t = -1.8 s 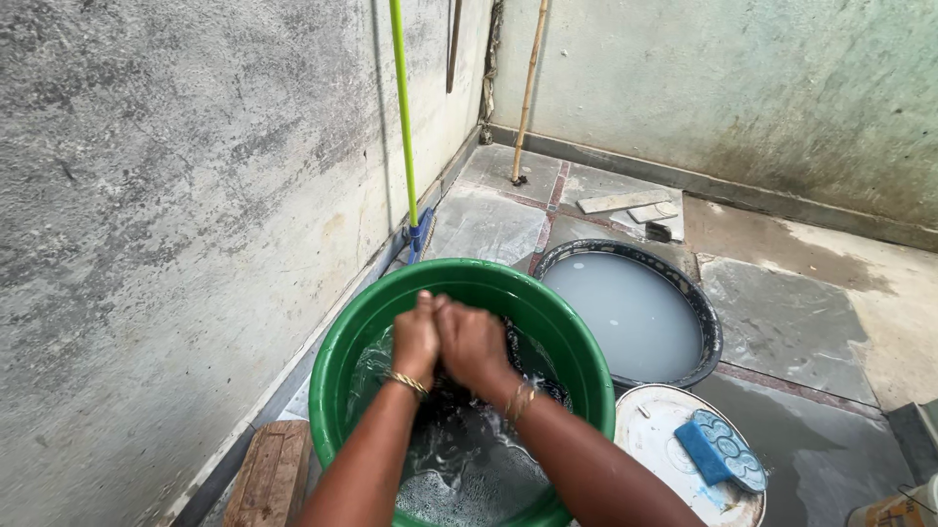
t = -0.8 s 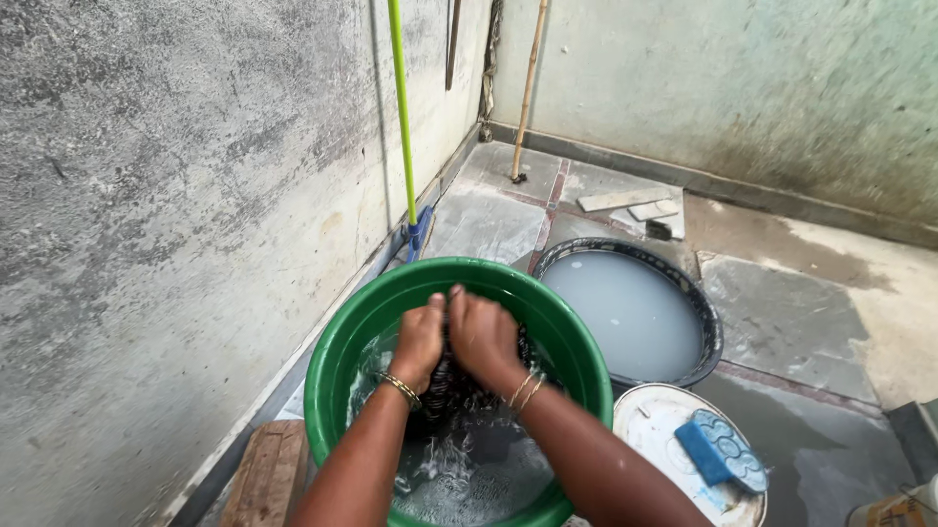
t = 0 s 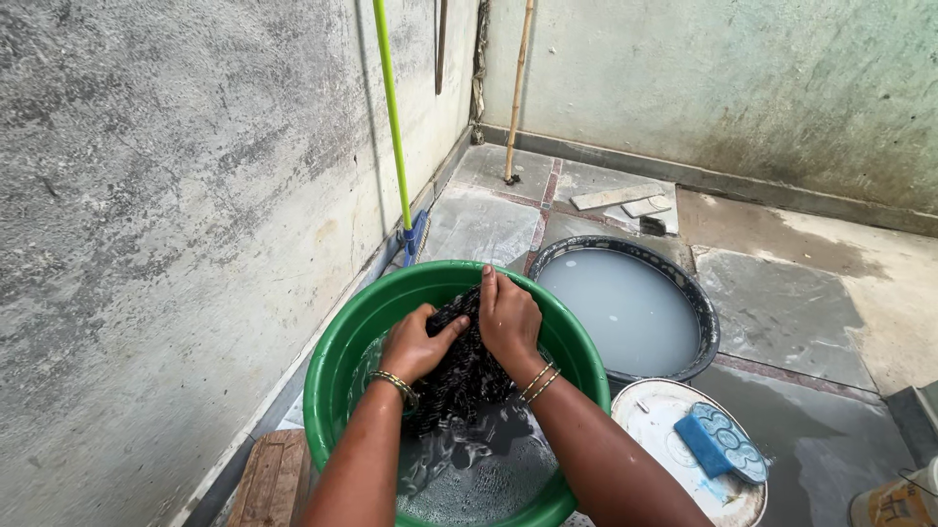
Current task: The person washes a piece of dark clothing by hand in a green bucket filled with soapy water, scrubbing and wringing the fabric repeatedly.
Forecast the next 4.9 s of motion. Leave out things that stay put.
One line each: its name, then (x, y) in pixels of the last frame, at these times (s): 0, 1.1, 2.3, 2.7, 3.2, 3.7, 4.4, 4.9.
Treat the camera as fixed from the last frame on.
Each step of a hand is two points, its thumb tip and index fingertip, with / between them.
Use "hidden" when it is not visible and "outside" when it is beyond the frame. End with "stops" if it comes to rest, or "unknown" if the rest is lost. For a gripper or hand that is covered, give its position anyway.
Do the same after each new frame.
black patterned garment: (460, 366) (452, 352) (457, 374) (450, 360) (450, 350) (467, 345) (457, 342) (454, 358)
left hand: (468, 321)/(437, 317) (419, 303)/(420, 308) (437, 297)/(456, 310) (426, 301)/(426, 299) (424, 303)/(422, 294) (444, 337)/(437, 316) (417, 291)/(396, 293) (427, 300)/(438, 301)
right hand: (487, 269)/(486, 291) (457, 280)/(459, 282) (461, 289)/(468, 313) (445, 309)/(460, 276) (438, 316)/(442, 297) (489, 265)/(486, 256) (484, 268)/(485, 259) (445, 298)/(445, 285)

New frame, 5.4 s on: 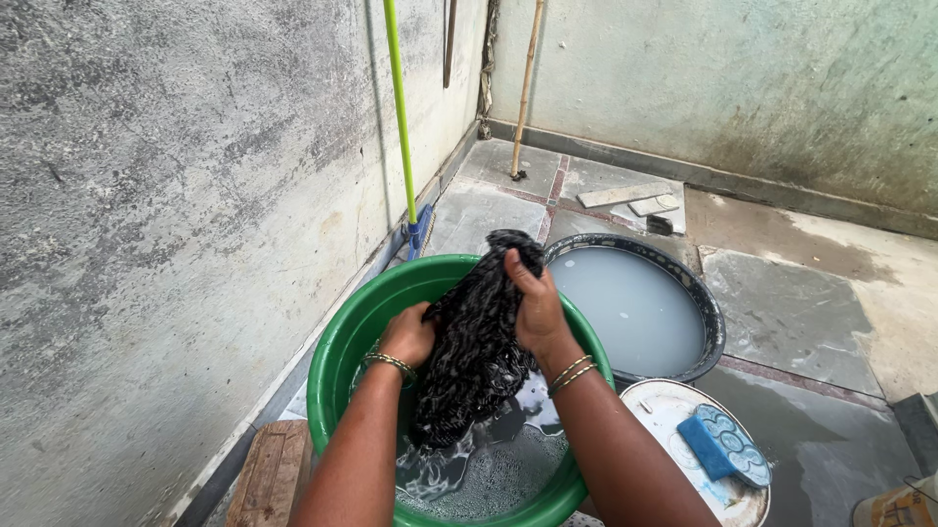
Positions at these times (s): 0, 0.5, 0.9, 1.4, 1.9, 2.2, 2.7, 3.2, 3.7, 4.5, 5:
black patterned garment: (472, 344) (443, 358) (442, 391) (444, 361) (453, 361) (441, 365) (430, 385) (432, 404) (468, 339) (414, 324) (432, 320)
left hand: (432, 318)/(432, 307) (402, 294)/(392, 293) (424, 377)/(427, 362) (418, 293)/(412, 277) (445, 292)/(442, 285) (450, 294)/(435, 262) (422, 267)/(430, 303) (423, 269)/(427, 303) (483, 367)/(475, 306) (420, 293)/(415, 279) (445, 281)/(435, 273)
right hand: (511, 252)/(501, 253) (453, 340)/(470, 288) (453, 385)/(457, 354) (429, 333)/(458, 262) (429, 326)/(445, 281) (422, 348)/(421, 308) (408, 371)/(411, 330) (416, 367)/(423, 349) (450, 298)/(459, 294) (410, 382)/(422, 298) (421, 351)/(416, 344)

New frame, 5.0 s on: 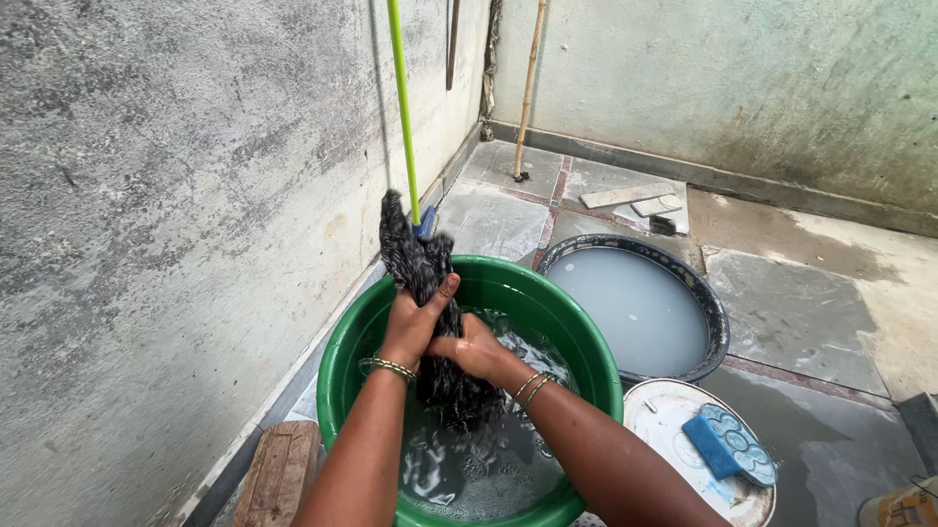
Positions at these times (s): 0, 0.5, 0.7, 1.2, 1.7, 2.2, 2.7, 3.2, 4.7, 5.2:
black patterned garment: (443, 319) (470, 325) (473, 320) (441, 307) (451, 306) (457, 306) (453, 295) (435, 287) (460, 281) (445, 298)
left hand: (456, 281)/(446, 273) (488, 356)/(468, 299) (497, 366)/(493, 327) (453, 304)/(448, 296) (469, 292)/(456, 270) (488, 356)/(460, 291) (474, 336)/(467, 320) (454, 311)/(437, 290) (467, 326)/(448, 285) (403, 267)/(381, 267)
right hand: (431, 350)/(426, 343) (460, 297)/(457, 299) (460, 292)/(457, 294) (445, 329)/(438, 294) (450, 343)/(445, 317) (454, 287)/(452, 284) (466, 274)/(447, 278) (435, 390)/(447, 389) (520, 247)/(474, 269) (485, 274)/(496, 273)

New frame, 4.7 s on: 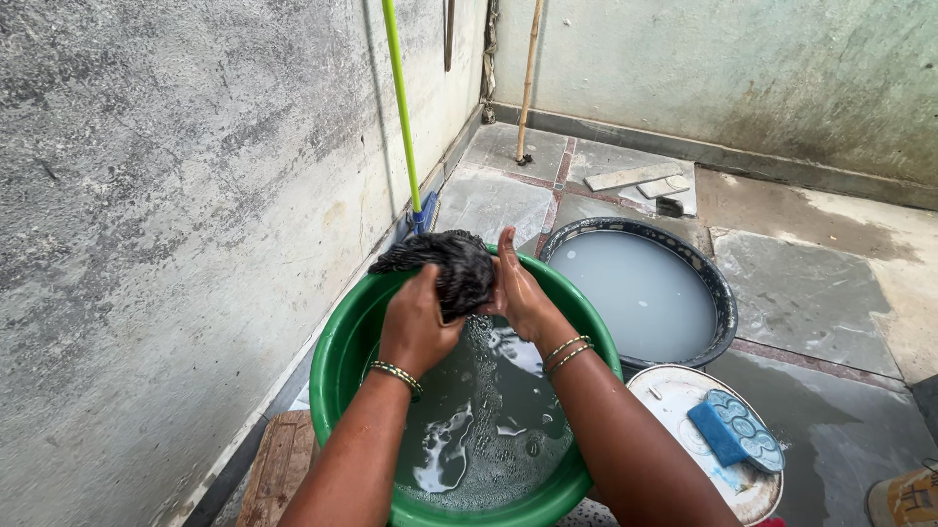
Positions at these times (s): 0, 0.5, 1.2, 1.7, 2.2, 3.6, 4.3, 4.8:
black patterned garment: (454, 269) (440, 286) (435, 287) (436, 286) (447, 297) (459, 341) (446, 347) (457, 391)
left hand: (462, 315)/(442, 273) (395, 256)/(373, 256) (382, 268)/(378, 261) (374, 249)/(375, 244) (376, 254)/(386, 271) (489, 370)/(454, 308) (468, 419)/(467, 369) (435, 308)/(441, 280)
right hand: (515, 232)/(469, 256) (480, 261)/(492, 260) (460, 279)/(489, 247) (473, 261)/(488, 254) (502, 244)/(486, 261) (471, 274)/(482, 272) (495, 346)/(478, 324) (477, 336)/(492, 324)

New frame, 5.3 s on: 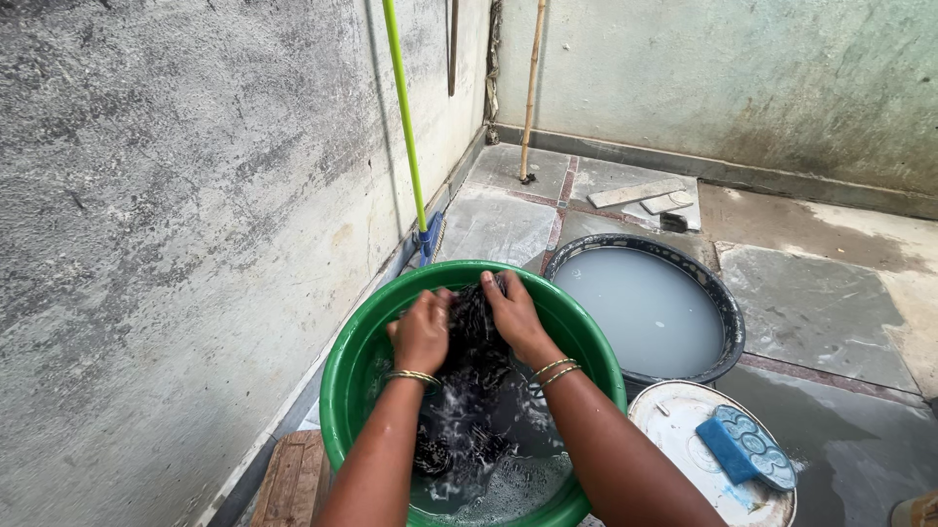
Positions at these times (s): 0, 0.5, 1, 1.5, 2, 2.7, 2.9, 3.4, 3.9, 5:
black patterned garment: (469, 373) (452, 415) (454, 423) (461, 410) (461, 393) (451, 425) (463, 409) (464, 412) (458, 400) (446, 429)
left hand: (449, 293)/(443, 312) (428, 283)/(444, 311) (427, 284)/(438, 320) (453, 294)/(464, 302) (448, 288)/(446, 297) (422, 283)/(435, 319) (440, 293)/(461, 311) (449, 300)/(448, 319) (446, 320)/(434, 302) (418, 291)/(436, 327)
right hand: (486, 275)/(485, 284) (450, 294)/(443, 305) (441, 297)/(446, 316) (464, 292)/(474, 310) (479, 271)/(473, 283) (430, 322)/(443, 341) (462, 284)/(476, 316) (465, 304)/(476, 305) (463, 317)/(472, 315) (434, 337)/(438, 345)

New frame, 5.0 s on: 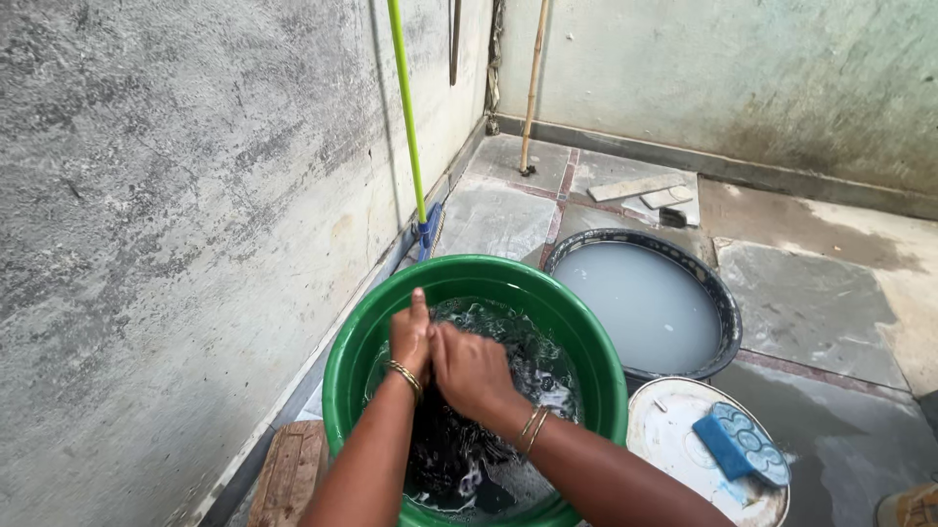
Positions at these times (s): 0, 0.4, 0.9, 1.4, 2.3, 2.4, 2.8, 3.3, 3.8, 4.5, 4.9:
black patterned garment: (446, 427) (464, 400) (465, 386) (463, 388) (468, 377) (468, 376) (458, 413) (458, 414) (457, 403) (458, 385) (471, 381)
left hand: (420, 289)/(436, 325) (448, 300)/(444, 325) (442, 326)/(424, 310) (440, 315)/(446, 296) (469, 300)/(453, 318) (465, 296)/(455, 319) (410, 274)/(426, 306) (423, 269)/(438, 305) (427, 275)/(434, 308) (440, 276)/(443, 293) (467, 324)/(466, 325)
right hand: (436, 336)/(440, 344) (472, 298)/(481, 317) (496, 287)/(509, 294) (460, 321)/(463, 303) (500, 263)/(497, 262) (515, 255)/(513, 259) (440, 301)/(440, 316) (444, 305)/(445, 322) (448, 293)/(453, 314) (454, 290)/(472, 285) (498, 263)/(517, 252)

